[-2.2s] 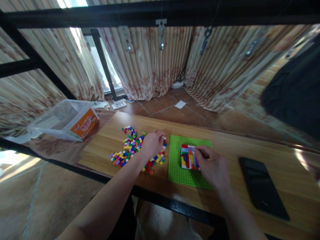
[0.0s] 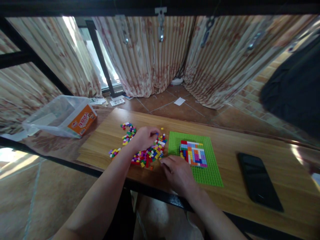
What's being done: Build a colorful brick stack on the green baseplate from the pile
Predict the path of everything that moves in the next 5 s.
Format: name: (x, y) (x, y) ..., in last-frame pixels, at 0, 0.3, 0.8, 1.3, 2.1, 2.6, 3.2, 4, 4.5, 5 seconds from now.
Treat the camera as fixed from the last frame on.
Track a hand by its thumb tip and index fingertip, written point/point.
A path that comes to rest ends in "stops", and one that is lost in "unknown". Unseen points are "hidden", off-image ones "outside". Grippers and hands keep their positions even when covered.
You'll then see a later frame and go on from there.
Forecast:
white brick: (162, 143) (162, 143) (163, 145) (164, 146) (173, 144) (187, 148) (185, 153) (183, 157) stops
left hand: (156, 136)/(162, 136) (153, 140)/(159, 141) (156, 144)/(160, 148) (156, 145)/(162, 147) (174, 147)/(174, 151) (177, 151)/(179, 153) (174, 156)/(177, 160) (182, 158)/(180, 162) (183, 158)/(180, 162) (182, 157)/(182, 161)
right hand: (164, 163)/(161, 165) (164, 155)/(161, 155) (167, 148)/(164, 147) (167, 149)/(166, 150) (174, 149)/(171, 139) (186, 156)/(184, 146) (184, 164)/(180, 156) (187, 163)/(183, 152) stops

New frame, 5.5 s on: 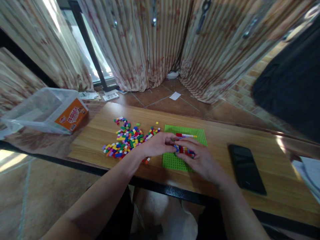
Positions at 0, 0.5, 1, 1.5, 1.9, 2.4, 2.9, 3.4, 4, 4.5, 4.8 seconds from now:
blue brick: (177, 147) (180, 149) (185, 149) (185, 148) (183, 147) (164, 155) (154, 154) hidden hidden hidden hidden
lime green brick: hidden hidden hidden hidden hidden hidden hidden (169, 135) (184, 139) (185, 140) (180, 145)
left hand: (178, 153)/(183, 145) (181, 153)/(187, 139) (178, 152)/(177, 149) (179, 153)/(177, 154) (179, 154)/(178, 155) (149, 130)/(151, 133) (147, 141)/(154, 141) (167, 139)/(169, 139) (182, 141)/(185, 140) (178, 139)/(183, 139) (174, 138)/(179, 139)
right hand: (179, 154)/(173, 144) (182, 154)/(176, 146) (185, 152)/(182, 147) (185, 151)/(182, 146) (184, 151)/(181, 146) (166, 159)/(161, 155) (158, 157)/(152, 152) (175, 141)/(174, 138) (186, 139)/(183, 138) (183, 144)/(183, 139) (180, 151)/(180, 147)

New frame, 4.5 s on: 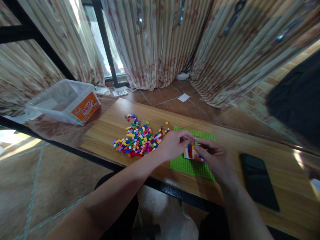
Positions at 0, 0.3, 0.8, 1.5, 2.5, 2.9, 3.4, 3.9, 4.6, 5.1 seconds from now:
lime green brick: (196, 143) (190, 148) hidden hidden hidden hidden hidden hidden hidden hidden
left hand: (189, 141)/(194, 141) (185, 139)/(189, 142) (185, 142)/(188, 144) (185, 148)/(187, 151) (187, 152)/(188, 149) (191, 155)/(187, 151) (191, 156)/(186, 150) (192, 151)/(187, 150) (164, 138)/(169, 139) (159, 140)/(165, 141)
right hand: (195, 146)/(194, 141) (190, 153)/(189, 150) (190, 154)/(189, 151) (190, 155)/(189, 153) (191, 157)/(186, 155) (194, 155)/(188, 151) (193, 155)/(188, 151) (196, 154)/(190, 150) (193, 148)/(188, 147) (193, 149)/(188, 148)

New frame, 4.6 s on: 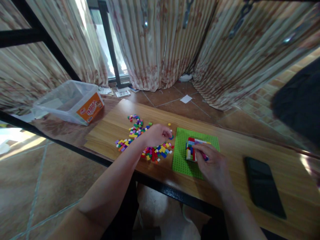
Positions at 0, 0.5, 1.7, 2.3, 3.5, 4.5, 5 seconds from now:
lilac brick: hidden hidden (197, 144) (193, 153) (194, 151) (191, 152) (189, 151)
left hand: (167, 139)/(172, 141) (162, 141)/(168, 143) (196, 150)/(196, 148) (185, 147)/(187, 149) (186, 151)/(188, 153) (186, 151)/(188, 153) (173, 138)/(176, 139)

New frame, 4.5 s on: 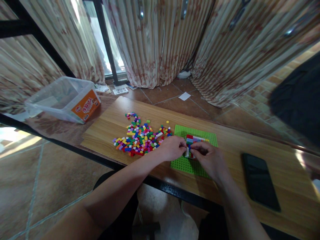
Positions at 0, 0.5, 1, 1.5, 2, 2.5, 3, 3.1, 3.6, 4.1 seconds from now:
dark blue brick: hidden hidden hidden hidden hidden hidden (174, 134) (177, 137) (185, 144) (188, 146)
left hand: (185, 149)/(186, 150) (171, 136)/(174, 137) (163, 133)/(168, 133) (168, 137)/(168, 133) (167, 138)/(168, 133) (167, 137)/(171, 133) (173, 136)/(174, 135) (176, 138)/(177, 138) (182, 145)/(187, 146) (184, 147)/(189, 147)
right hand: (191, 149)/(190, 148) (191, 150)/(189, 148) (192, 148)/(189, 148) (192, 148)/(189, 148) (197, 145)/(194, 144) stops

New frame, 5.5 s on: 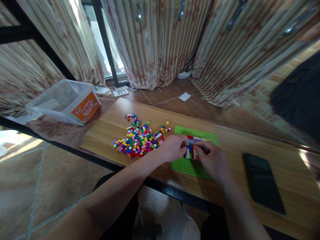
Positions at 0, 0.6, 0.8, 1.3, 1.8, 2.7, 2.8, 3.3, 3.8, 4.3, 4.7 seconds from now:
left hand: (184, 147)/(188, 148) (185, 147)/(191, 147) (185, 148)/(191, 146) (186, 148)/(192, 146) (185, 146)/(191, 146) (187, 143)/(190, 143) (188, 144)/(191, 143) (181, 145)/(186, 146) (184, 152)/(187, 153) (184, 154)/(186, 152) (183, 155)/(185, 152)
right hand: (196, 147)/(192, 146) (196, 147)/(192, 146) (196, 147)/(192, 146) (195, 147)/(192, 147) (192, 147)/(190, 148) (189, 148)/(187, 144) stops

